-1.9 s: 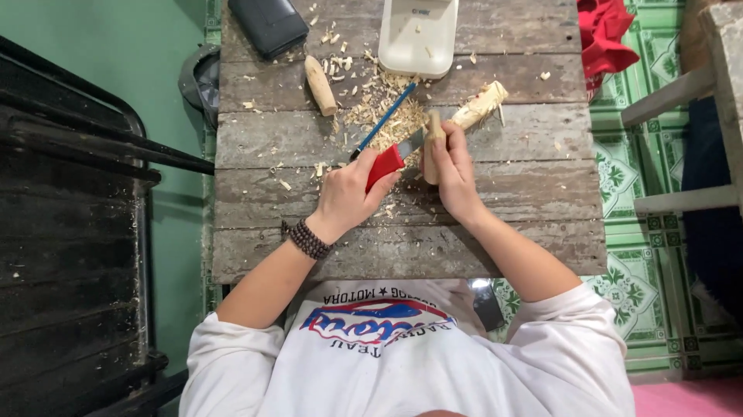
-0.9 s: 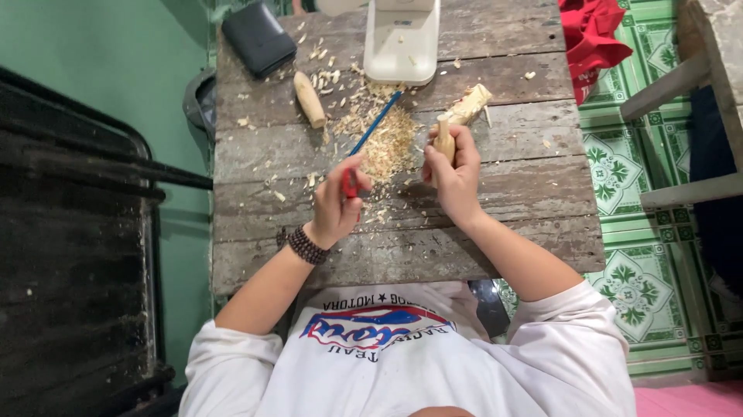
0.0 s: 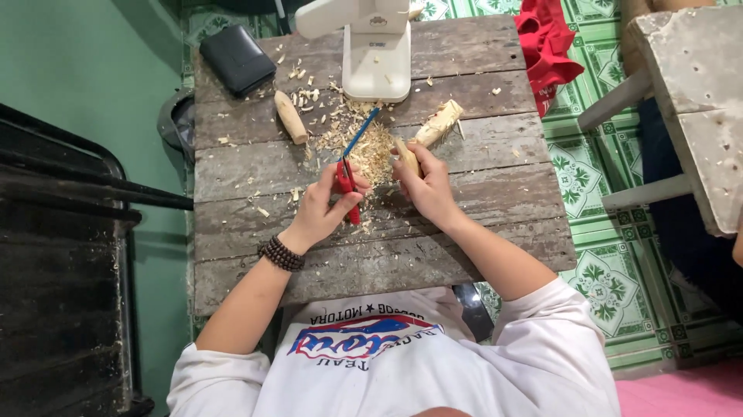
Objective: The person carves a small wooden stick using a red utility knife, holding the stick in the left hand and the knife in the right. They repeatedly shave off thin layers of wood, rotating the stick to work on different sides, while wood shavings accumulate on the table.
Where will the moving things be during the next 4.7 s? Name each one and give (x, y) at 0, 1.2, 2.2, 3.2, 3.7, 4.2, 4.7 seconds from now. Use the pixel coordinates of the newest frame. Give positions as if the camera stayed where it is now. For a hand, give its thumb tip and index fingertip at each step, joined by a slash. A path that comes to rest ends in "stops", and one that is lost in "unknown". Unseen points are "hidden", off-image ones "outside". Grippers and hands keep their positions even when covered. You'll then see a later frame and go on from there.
red utility knife: (347, 185) (356, 177) (362, 184) (293, 161) (359, 177) stops
small carved wooden stick: (407, 159) (397, 180) (395, 172) (397, 161) (404, 161) (398, 165) (397, 167)
left hand: (361, 194)/(356, 171) (361, 192)/(356, 177) (358, 201)/(352, 180) (288, 168)/(315, 184) (365, 193)/(347, 176) stops
right hand: (395, 162)/(392, 152) (397, 160)/(380, 157) (370, 192)/(377, 159) (386, 167)/(386, 150) (384, 170)/(393, 146) (378, 181)/(386, 151) (385, 171)/(385, 160)

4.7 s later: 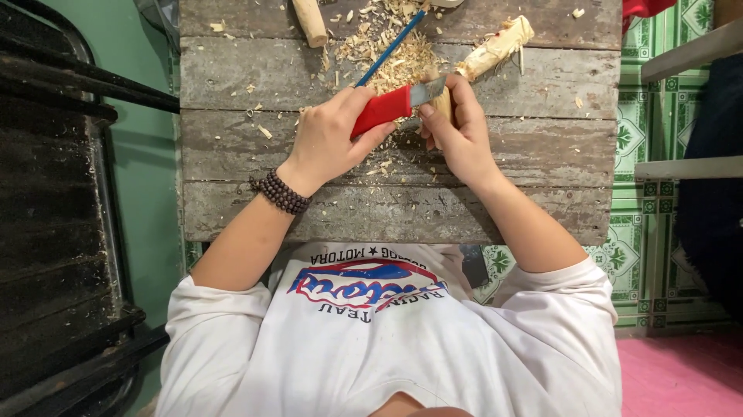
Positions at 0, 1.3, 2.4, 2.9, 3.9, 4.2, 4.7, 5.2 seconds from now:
red utility knife: (388, 107) (288, 58) (361, 125) (380, 146) (400, 161) (385, 145) (390, 149) (313, 70)
small carved wooden stick: (440, 102) (445, 94) (451, 100) (449, 92) (431, 118) (426, 107) (424, 120) (425, 123)
left hand: (391, 127)/(375, 98) (270, 43)/(322, 47) (379, 143)/(374, 108) (388, 165)/(382, 128) (401, 180)/(395, 144) (395, 164)/(386, 132) (398, 167)/(386, 134) (314, 71)/(344, 76)
right hand: (424, 106)/(426, 90) (428, 98)/(429, 86) (427, 105)/(441, 55) (449, 95)/(428, 107) (425, 108)/(417, 78) (415, 108)/(410, 94) (408, 119)/(418, 108) (412, 125)/(422, 114)

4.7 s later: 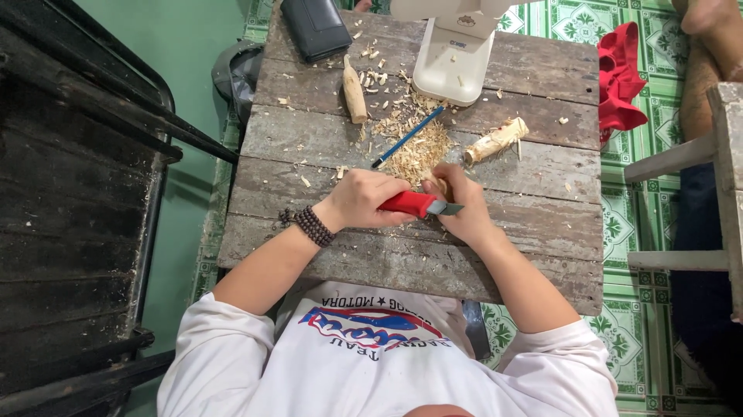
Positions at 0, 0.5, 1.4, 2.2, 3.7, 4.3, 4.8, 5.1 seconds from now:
red utility knife: (410, 204) (358, 136) (279, 104) (382, 148) (391, 169) (384, 146) (401, 170) (406, 177)
small carved wooden stick: (439, 185) (440, 187) (442, 185) (444, 185) (446, 179) (447, 182) (463, 182) (462, 188)
left hand: (415, 219)/(408, 191) (359, 136)/(380, 143) (261, 90)/(307, 100) (383, 150)/(394, 163) (396, 181)/(395, 173) (387, 160)/(395, 165) (410, 182)/(403, 164) (413, 193)/(406, 168)
right hand: (426, 183)/(434, 176) (428, 188)/(438, 180) (429, 184)/(438, 177) (430, 180)/(441, 177) (431, 176)/(437, 169) (435, 182)/(443, 176) (473, 150)/(458, 156) (469, 151)/(444, 167)

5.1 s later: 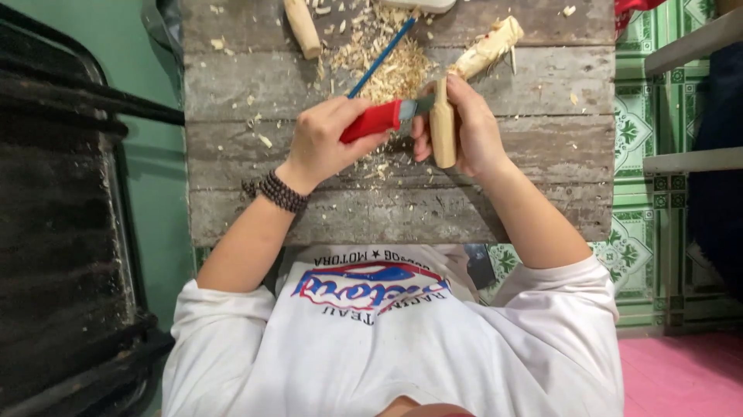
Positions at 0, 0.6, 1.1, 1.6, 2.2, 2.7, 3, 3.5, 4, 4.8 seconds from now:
small carved wooden stick: (442, 125) (430, 116) (435, 128) (433, 128) (435, 125) (437, 124) (434, 121) (426, 119) (432, 109) (433, 118)
right hand: (446, 76)/(419, 101) (402, 116)/(410, 115) (411, 113)/(408, 115) (403, 126)/(421, 127) (405, 104)/(413, 115) (413, 109)/(420, 113) (404, 114)/(427, 104) (403, 121)/(402, 92) (408, 102)/(409, 109) (408, 108)/(412, 107)

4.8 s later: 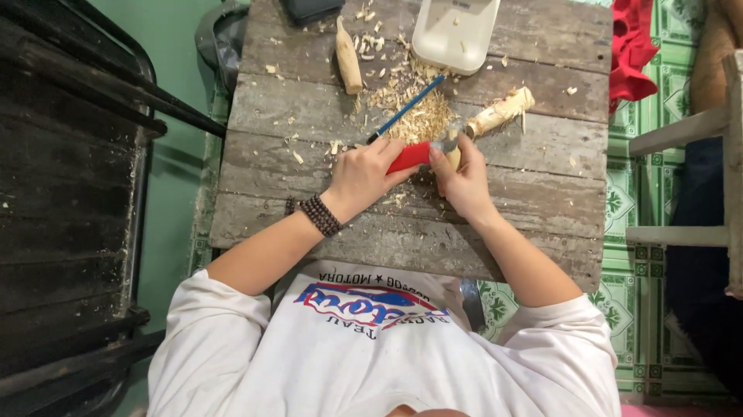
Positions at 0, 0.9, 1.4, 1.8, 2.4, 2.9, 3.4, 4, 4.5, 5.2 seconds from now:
red utility knife: (412, 155) (405, 156) (411, 152) (408, 152) (408, 157) (408, 150) (403, 156) (414, 151) (248, 73) (401, 155)
left hand: (415, 170)/(403, 149) (413, 171)/(400, 146) (412, 167)/(399, 149) (414, 166)/(403, 148) (415, 172)/(402, 151) (414, 162)/(395, 147) (412, 169)/(397, 150) (422, 164)/(400, 147) (231, 72)/(276, 79) (411, 174)/(395, 148)
right hand: (431, 149)/(434, 148) (427, 153)/(437, 144) (428, 138)/(431, 149) (431, 153)/(445, 144) (430, 163)/(437, 138) (430, 145)/(433, 147) (429, 159)/(441, 135) (434, 139)/(439, 145) (449, 142)/(456, 132) (429, 158)/(424, 134)

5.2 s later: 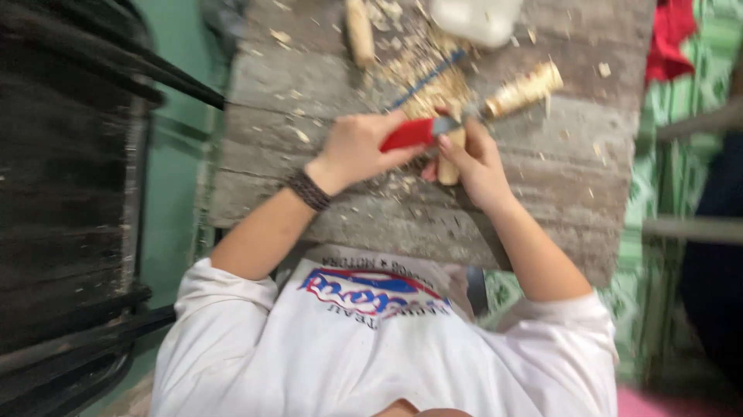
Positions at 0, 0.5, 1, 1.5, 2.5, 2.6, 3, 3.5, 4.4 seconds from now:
red utility knife: (410, 133) (414, 140) (421, 133) (405, 113) (418, 136) (418, 135) (420, 132) (416, 137) (419, 128)
small carved wooden stick: (452, 146) (465, 135) (466, 133) (467, 129) (464, 137) (465, 135) (468, 132) (469, 132) (467, 124)
left hand: (420, 155)/(404, 126) (423, 155)/(408, 133) (426, 147)/(404, 130) (420, 130)/(405, 125) (426, 148)/(404, 130) (426, 148)/(403, 131) (428, 147)/(408, 130) (426, 151)/(404, 133) (427, 142)/(404, 126)
right hand: (441, 138)/(436, 110) (438, 140)/(448, 123) (444, 123)/(450, 125) (441, 129)/(456, 121) (440, 133)/(454, 136) (441, 131)/(459, 140) (444, 121)/(451, 127) (440, 131)/(457, 133) (443, 113)/(451, 124)

